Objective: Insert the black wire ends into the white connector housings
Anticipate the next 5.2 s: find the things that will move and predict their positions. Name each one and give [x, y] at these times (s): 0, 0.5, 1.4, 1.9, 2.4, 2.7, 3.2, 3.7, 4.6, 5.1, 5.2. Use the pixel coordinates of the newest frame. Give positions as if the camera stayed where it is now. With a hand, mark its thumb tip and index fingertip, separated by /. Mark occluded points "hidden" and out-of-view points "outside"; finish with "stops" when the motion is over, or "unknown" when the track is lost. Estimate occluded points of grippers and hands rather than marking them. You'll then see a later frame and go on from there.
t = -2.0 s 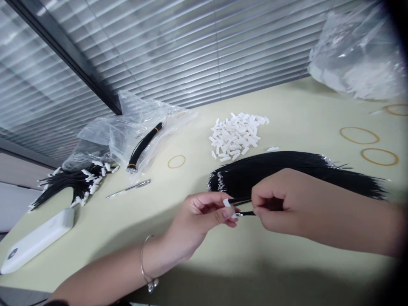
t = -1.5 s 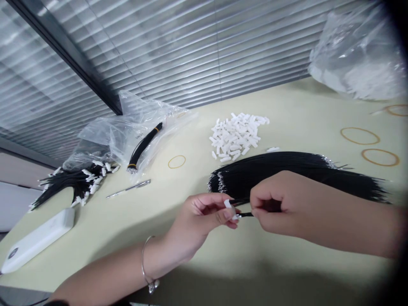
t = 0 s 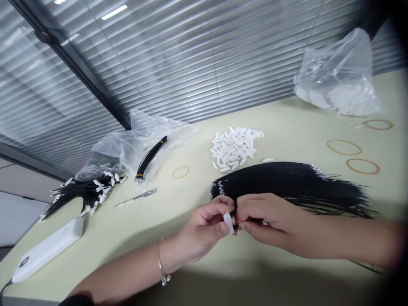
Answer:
white connector with black wires: [229, 224] [188, 217] hidden hidden hidden hidden hidden hidden hidden hidden hidden
white connector housing: [268, 160] [268, 160] [268, 160] [268, 160] [268, 160] [268, 160] [269, 155] [260, 168] [263, 257] [260, 253] [260, 253]
large bundle of loose black wires: [286, 181] [286, 181] [288, 185] [282, 181] [285, 180] [283, 180] [284, 179] [271, 168] stops
left hand: [232, 226]/[236, 225] [187, 214]/[205, 203] [261, 205]/[257, 175] [246, 198]/[257, 185] [253, 200]/[263, 198] [256, 200]/[270, 196] [244, 189]/[257, 184] [254, 177]/[248, 159] [267, 266]/[267, 262] [267, 262]/[265, 257] [267, 260]/[263, 256]
right hand: [240, 223]/[248, 237] [264, 190]/[261, 194] unknown

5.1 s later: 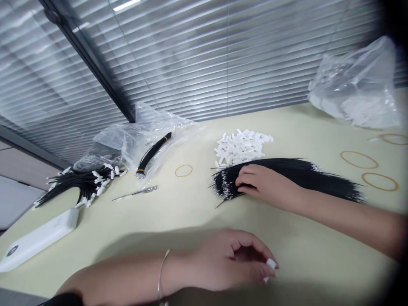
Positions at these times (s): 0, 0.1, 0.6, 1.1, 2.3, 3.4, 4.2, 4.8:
white connector housing: [270, 266] [271, 265] [252, 239] [240, 221] [237, 215] [240, 216] stops
black wire strands: hidden hidden [249, 183] [249, 186] [248, 185] [249, 211] stops
left hand: [280, 277]/[275, 271] [280, 276]/[273, 269] [263, 245]/[254, 242] [247, 221]/[243, 221] [241, 214]/[240, 213] [243, 216]/[240, 214] stops
right hand: [238, 187]/[237, 191] [236, 187]/[236, 190] [244, 184]/[243, 190] [246, 187]/[247, 194] [247, 185]/[250, 194] [256, 211]/[264, 222] [255, 213]/[262, 224] [252, 216]/[262, 226]

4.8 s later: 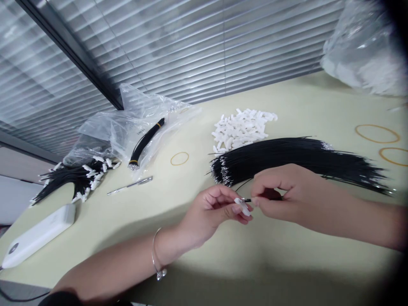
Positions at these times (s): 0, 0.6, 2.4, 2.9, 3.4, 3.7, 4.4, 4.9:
white connector housing: [242, 207] [242, 206] [243, 209] [247, 227] [251, 233] [255, 241] [254, 238] [252, 234]
black wire strands: [249, 200] [249, 199] hidden [253, 218] [258, 229] [289, 225] [290, 223] [289, 221]
left hand: [246, 207]/[241, 203] [245, 207]/[242, 204] [250, 209]/[243, 207] [252, 226]/[249, 225] [269, 250]/[251, 232] [278, 266]/[255, 240] [274, 257]/[253, 237] [270, 248]/[252, 234]

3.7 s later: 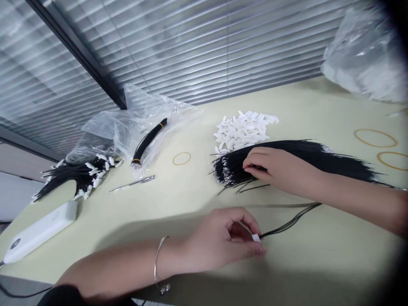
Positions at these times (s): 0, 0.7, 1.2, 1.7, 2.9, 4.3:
white connector housing: [256, 239] [255, 236] [253, 232] [240, 206] [237, 202] [237, 202]
black wire strands: [290, 224] [291, 222] [290, 220] [274, 196] [255, 190] [255, 191]
black wire strands: hidden hidden [246, 167] [248, 174] [256, 206] [256, 207]
left hand: [279, 262]/[256, 239] [276, 254]/[255, 235] [271, 246]/[254, 233] [249, 210]/[239, 204] [241, 202]/[236, 195] [244, 203]/[237, 195]
right hand: [246, 169]/[246, 174] [246, 171]/[247, 176] [245, 167]/[238, 170] [256, 174]/[263, 184] [270, 208]/[278, 220] [272, 209]/[282, 222]

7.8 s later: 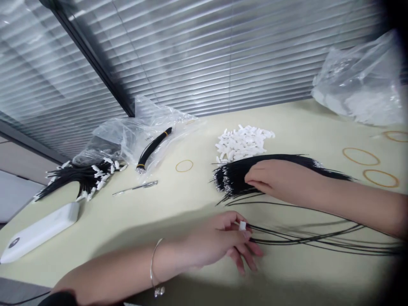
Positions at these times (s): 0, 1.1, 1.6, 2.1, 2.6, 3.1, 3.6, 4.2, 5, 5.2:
white connector housing: [243, 226] [242, 225] [241, 222] [228, 202] [234, 208] [237, 207] [238, 207] [238, 208] stops
black wire strands: [287, 237] [281, 237] [280, 235] [251, 204] [254, 205] [247, 202] [247, 202] hidden hidden hidden
black wire strands: [287, 243] [281, 244] [280, 242] [252, 214] [256, 216] [250, 214] stops
black wire strands: hidden [243, 178] [240, 182] [249, 189] [260, 198] [249, 203] [248, 203] [246, 204] stops
left hand: [260, 235]/[248, 234] [261, 233]/[248, 235] [257, 229]/[245, 231] [238, 199]/[233, 208] [240, 202]/[239, 207] [244, 204]/[243, 206] [245, 206]/[240, 205] [245, 208]/[241, 206] [246, 210]/[244, 207] [246, 211]/[244, 208]
right hand: [248, 177]/[250, 189] [239, 179]/[240, 182] [242, 180]/[244, 187] unknown

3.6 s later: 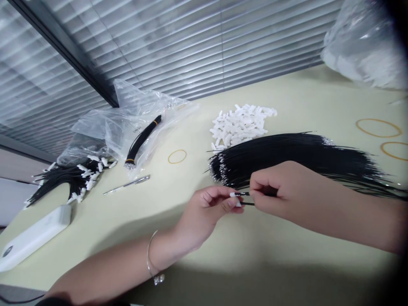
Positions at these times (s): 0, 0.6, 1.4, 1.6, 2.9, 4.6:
white connector housing: [235, 200] [236, 200] [237, 202] [237, 203] [240, 210] [240, 216]
black wire strands: [245, 193] hidden hidden hidden hidden [268, 207]
black wire strands: [249, 204] [250, 205] [251, 207] [251, 207] [253, 213] [278, 223]
black wire strands: [247, 194] [245, 194] [244, 196] [244, 197] [245, 201] [268, 213]
left hand: [243, 199]/[239, 196] [244, 200]/[239, 197] [245, 202]/[243, 198] [244, 203]/[243, 200] [247, 213]/[240, 208] [257, 226]/[239, 212]
right hand: [251, 200]/[269, 210] [251, 200]/[265, 211] [249, 197]/[270, 209] [247, 196]/[268, 209] [245, 201]/[254, 212] unknown

